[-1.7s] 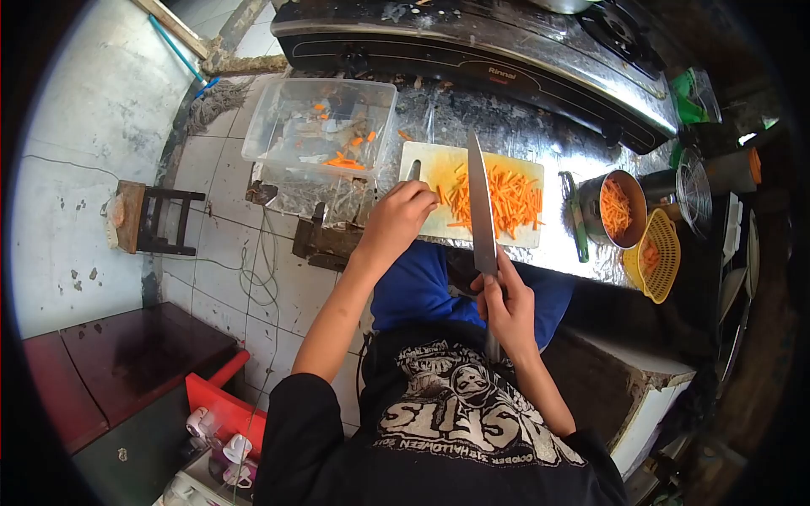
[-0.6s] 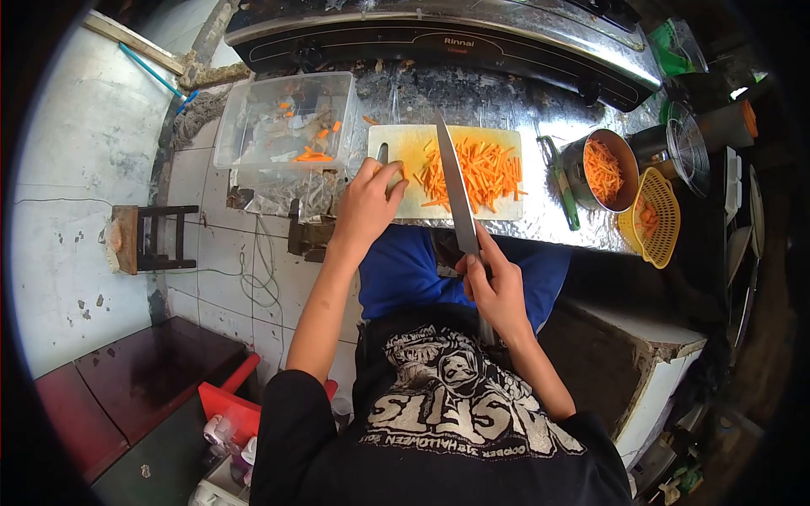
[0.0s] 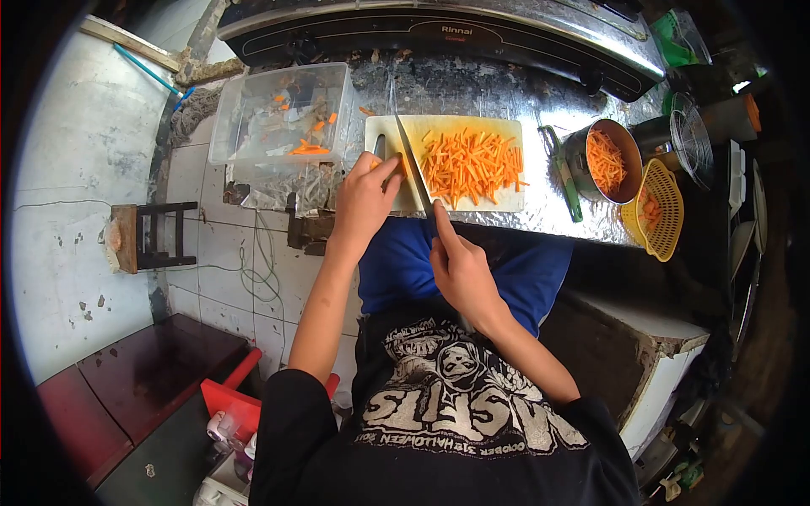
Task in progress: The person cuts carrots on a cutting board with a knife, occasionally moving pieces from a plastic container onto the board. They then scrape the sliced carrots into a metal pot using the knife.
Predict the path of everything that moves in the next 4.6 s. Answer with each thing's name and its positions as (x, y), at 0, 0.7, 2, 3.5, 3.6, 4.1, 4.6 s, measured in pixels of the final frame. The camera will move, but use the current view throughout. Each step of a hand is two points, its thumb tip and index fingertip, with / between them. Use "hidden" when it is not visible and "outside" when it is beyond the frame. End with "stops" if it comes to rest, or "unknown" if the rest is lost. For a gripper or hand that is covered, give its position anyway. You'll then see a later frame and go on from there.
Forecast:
large steel kitchen knife: (421, 190) (416, 191) (410, 188) (462, 186) (462, 183) (504, 196) (494, 184)
left hand: (399, 176)/(396, 156) (400, 177)/(396, 162) (393, 176)/(392, 169) (433, 181)/(461, 157) (431, 177)/(459, 150) (419, 167)/(418, 151) (388, 164)/(394, 142)
right hand: (435, 251)/(443, 201) (428, 252)/(435, 204) (415, 248)/(424, 197) (464, 240)/(459, 202) (466, 239)/(462, 201) (495, 228)/(512, 185) (489, 232)/(503, 190)

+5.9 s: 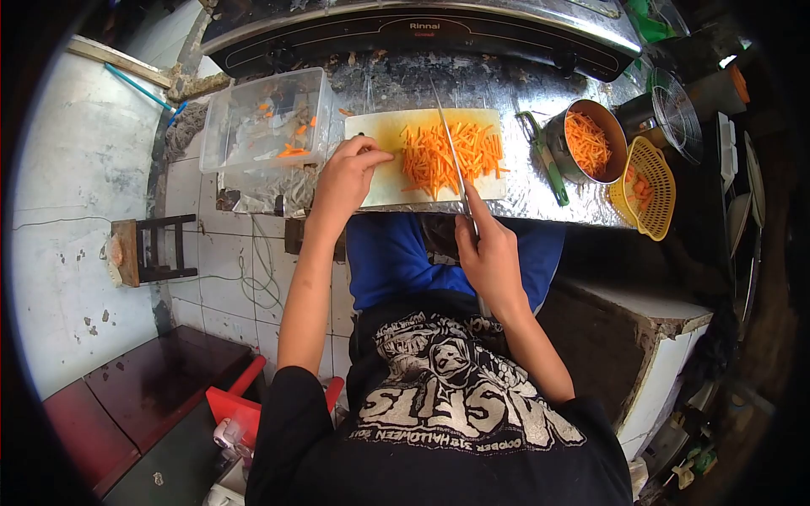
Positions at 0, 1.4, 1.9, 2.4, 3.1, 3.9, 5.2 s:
large steel kitchen knife: (459, 175) (396, 182) (392, 163) (390, 163) (387, 160) (383, 155) (392, 152)
right hand: (460, 224)/(468, 182) (406, 241)/(413, 190) (400, 219)/(410, 169) (400, 222)/(406, 171) (396, 212)/(402, 164) (393, 205)/(400, 156) (399, 196)/(400, 151)

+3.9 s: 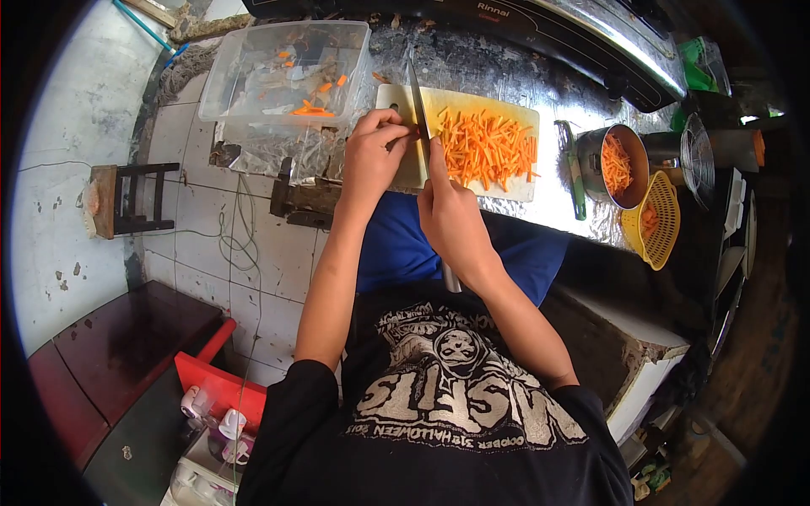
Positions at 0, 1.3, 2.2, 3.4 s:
large steel kitchen knife: (424, 135) (437, 135) (509, 198) (575, 222)
left hand: (408, 137)/(406, 127) (409, 135)/(409, 123) (454, 152)/(502, 151) (332, 83)/(336, 69)
right hand: (424, 192)/(442, 140) (434, 184)/(446, 135) (510, 257)/(509, 215) (574, 286)/(585, 246)

